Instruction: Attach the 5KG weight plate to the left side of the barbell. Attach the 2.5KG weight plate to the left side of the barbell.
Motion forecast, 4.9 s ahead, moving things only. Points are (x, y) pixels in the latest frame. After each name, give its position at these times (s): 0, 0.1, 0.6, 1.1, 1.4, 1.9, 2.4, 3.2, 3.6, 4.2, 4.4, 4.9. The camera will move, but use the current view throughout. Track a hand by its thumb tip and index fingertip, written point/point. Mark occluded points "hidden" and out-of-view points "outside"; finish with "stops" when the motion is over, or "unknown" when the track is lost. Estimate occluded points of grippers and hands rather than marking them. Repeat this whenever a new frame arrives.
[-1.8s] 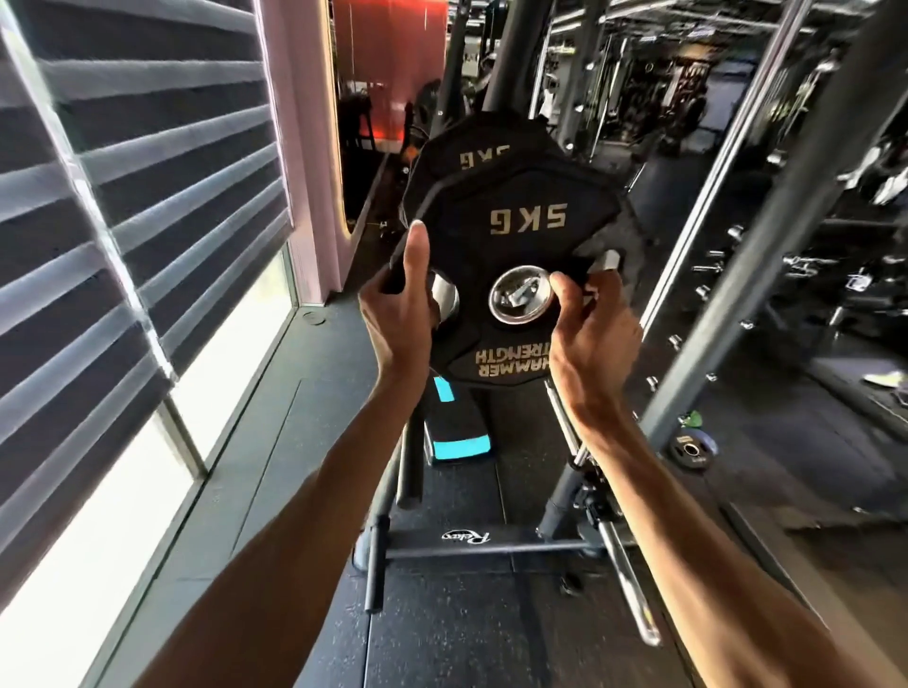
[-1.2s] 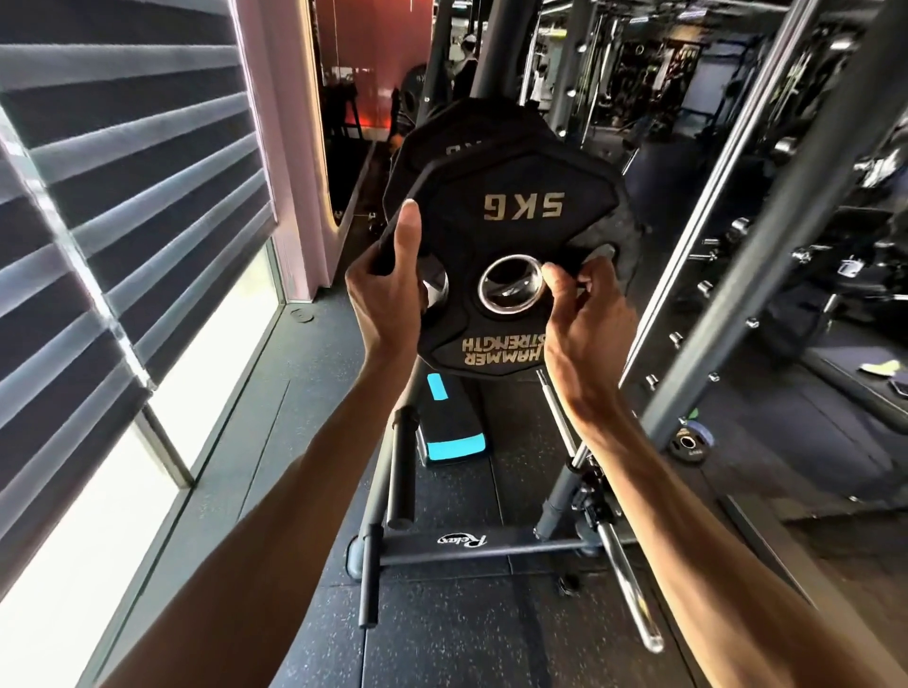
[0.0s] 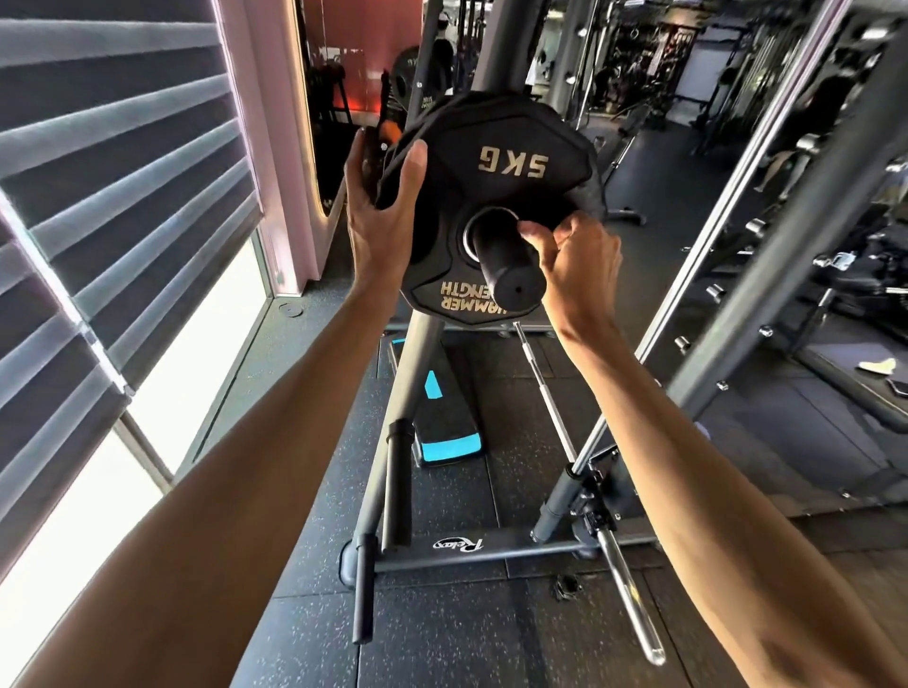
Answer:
black 5KG weight plate: (492, 230) (494, 229) (483, 257) stops
left hand: (422, 155)/(372, 136) (419, 160)/(380, 145) (408, 383)/(408, 389) (609, 561)/(615, 580) (770, 630)/(755, 640) (823, 598)/(806, 603) (804, 489)/(791, 498) (775, 391)/(764, 399) (750, 371)/(748, 378) (701, 406)/(700, 414) (685, 425)/(676, 429) (668, 445)/(656, 446)
right hand: (527, 218)/(552, 248) (526, 220)/(550, 251) (559, 360)/(558, 335) (701, 580)/(689, 577) (833, 678)/(821, 678) (893, 648)/(889, 658) (853, 508)/(853, 520) (805, 401)/(802, 408) (771, 371)/(770, 376) (727, 392)/(732, 392) (708, 422)/(706, 424) (696, 437)/(695, 435)

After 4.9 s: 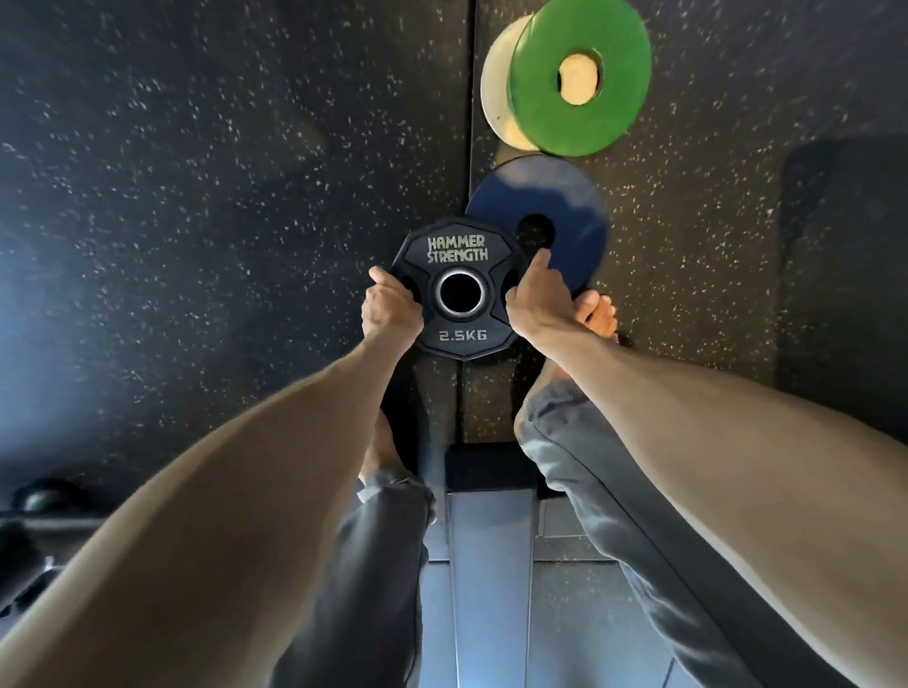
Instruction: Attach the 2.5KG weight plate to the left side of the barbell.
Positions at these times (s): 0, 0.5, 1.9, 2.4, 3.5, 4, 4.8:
black 2.5KG weight plate: (460, 292) (392, 332) hidden hidden hidden hidden hidden
left hand: (405, 299)/(375, 282) (222, 322)/(152, 258) unknown
right hand: (524, 284)/(543, 260) (564, 348)/(641, 299) unknown

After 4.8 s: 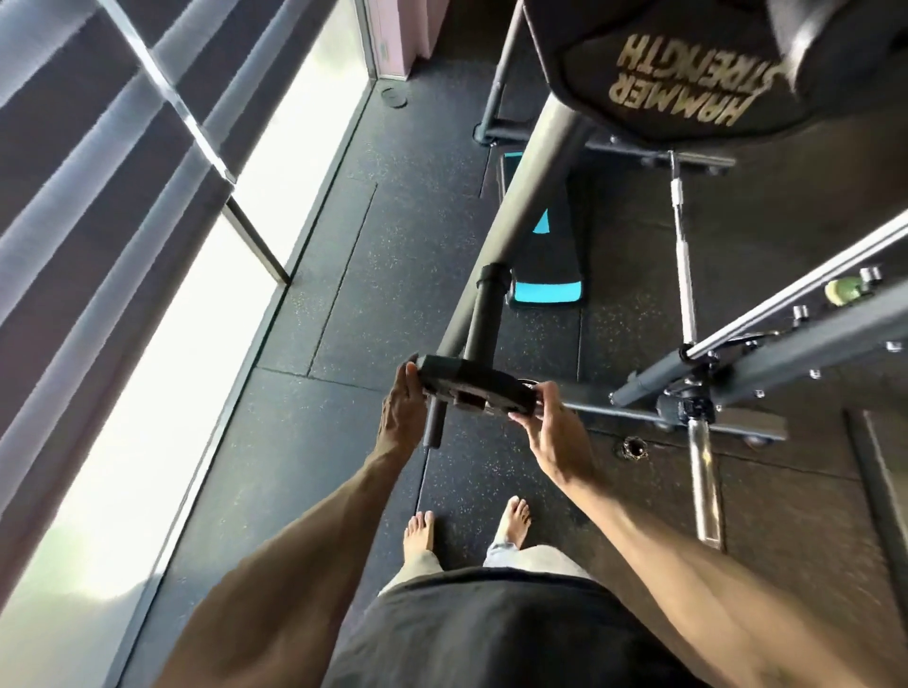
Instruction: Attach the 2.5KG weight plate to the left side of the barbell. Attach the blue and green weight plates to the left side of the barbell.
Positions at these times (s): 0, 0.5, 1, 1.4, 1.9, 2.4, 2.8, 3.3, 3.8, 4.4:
black 2.5KG weight plate: (475, 387) (485, 329) (491, 293) (514, 298) (514, 298) hidden hidden hidden hidden hidden
left hand: (414, 363)/(423, 358) (431, 301)/(438, 326) (449, 253)/(450, 279) (493, 248)/(490, 249) (711, 471)/(690, 469) (894, 635)/(862, 627) outside outside outside outside
right hand: (515, 410)/(533, 396) (518, 346)/(526, 356) (520, 283)/(519, 314) (532, 309)/(531, 338) (749, 509)/(740, 529) outside outside outside outside outside

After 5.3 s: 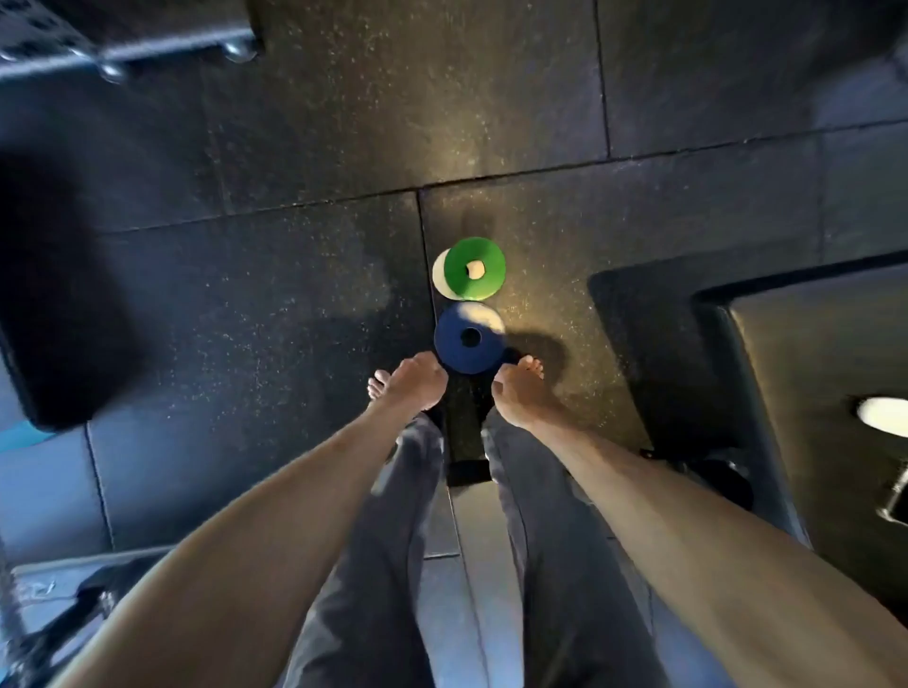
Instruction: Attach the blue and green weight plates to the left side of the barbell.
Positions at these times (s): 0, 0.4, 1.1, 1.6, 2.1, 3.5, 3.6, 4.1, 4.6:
blue Rogue weight plate: (470, 338) (470, 337) (471, 342) (440, 351) (407, 334) (187, 459) (139, 508) outside outside
green Rogue weight plate: (475, 268) (475, 268) (475, 268) (475, 268) (473, 267) (282, 375) (217, 412) outside outside
left hand: (435, 369)/(431, 379) (449, 338)/(432, 323) (450, 321)/(434, 321) (459, 316)/(431, 328) (413, 295)/(399, 305) (108, 440)/(107, 463) (20, 513)/(37, 528) outside outside
right hand: (494, 377)/(508, 390) (486, 345)/(508, 334) (474, 338)/(504, 322) (465, 316)/(455, 342) (466, 296)/(473, 279) (234, 370)/(280, 351) (143, 428)/(203, 391) outside outside

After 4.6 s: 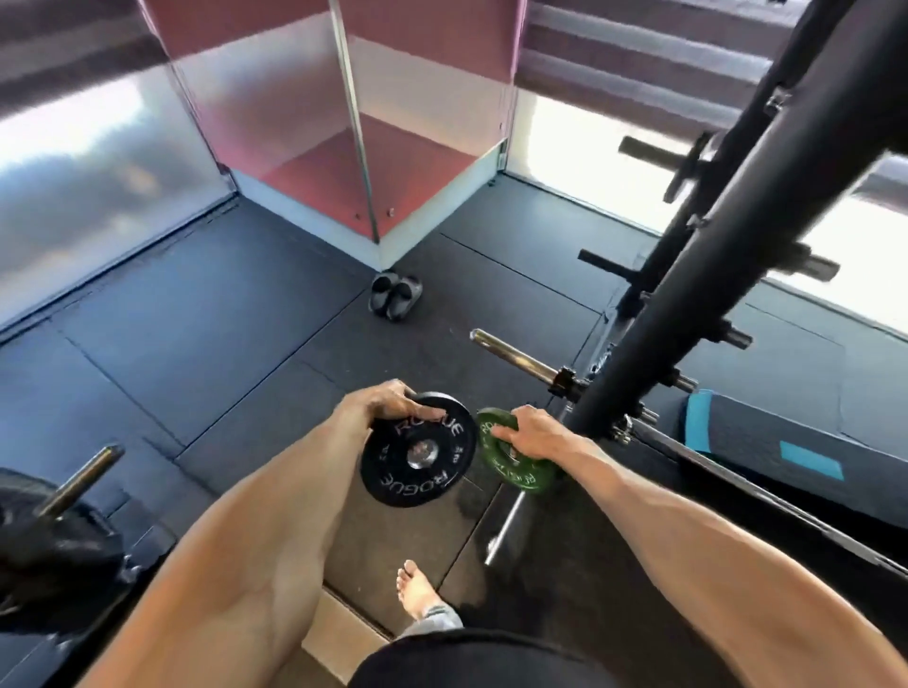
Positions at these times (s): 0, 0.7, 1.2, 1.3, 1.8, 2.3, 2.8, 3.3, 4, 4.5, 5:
blue Rogue weight plate: (420, 451) (345, 316) (376, 228) (388, 217) (463, 166) (553, 148) (606, 151) (620, 155) (629, 155) (628, 154) (664, 167)
green Rogue weight plate: (514, 450) (396, 305) (410, 223) (418, 213) (475, 161) (557, 140) (607, 137) (622, 141) (630, 139) (618, 143) (608, 164)
left hand: (446, 419)/(428, 424) (350, 262)/(344, 286) (389, 179)/(382, 205) (402, 165)/(396, 194) (486, 130)/(479, 136) (578, 123)/(574, 120) (631, 130)/(632, 125) (647, 133)/(649, 124) (645, 134)/(663, 135) (640, 130)/(657, 128) (671, 146)/(691, 142)
right hand: (488, 433)/(508, 438) (368, 288)/(382, 295) (397, 202)/(406, 214) (411, 193)/(421, 204) (483, 144)/(491, 159) (570, 127)/(577, 143) (621, 126)/(625, 150) (636, 135)/(638, 157) (643, 129)/(641, 160) (635, 135)/(630, 161) (625, 162)/(622, 181)

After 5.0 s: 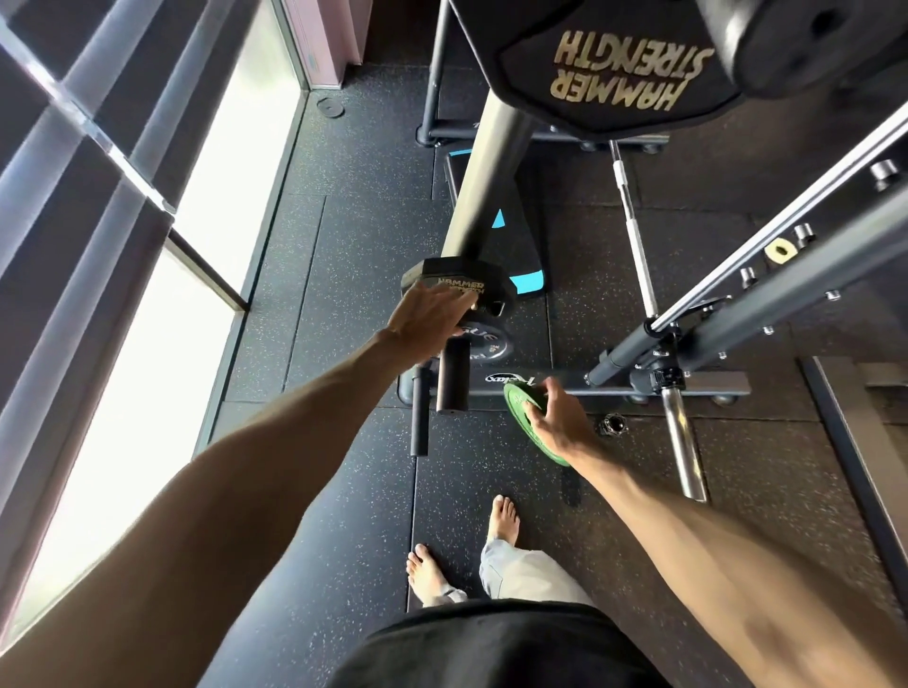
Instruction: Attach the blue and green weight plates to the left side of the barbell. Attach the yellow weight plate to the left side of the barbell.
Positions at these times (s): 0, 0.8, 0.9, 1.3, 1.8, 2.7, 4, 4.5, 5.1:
blue Rogue weight plate: (471, 338) (459, 308) (459, 308) (459, 308) (459, 308) (459, 308) hidden hidden hidden
green Rogue weight plate: (536, 421) (462, 438) (459, 429) (450, 410) (466, 330) (499, 346) hidden hidden hidden
left hand: (459, 332)/(467, 297) (437, 372)/(424, 414) (438, 365)/(437, 410) (431, 398)/(423, 381) (437, 321)/(441, 310) (738, 509)/(714, 496) outside outside outside/(901, 187)
right hand: (520, 395)/(541, 390) (462, 410)/(463, 408) (461, 398)/(461, 396) (468, 394)/(486, 382) (502, 363)/(516, 364) (788, 552)/(787, 558) outside outside outside

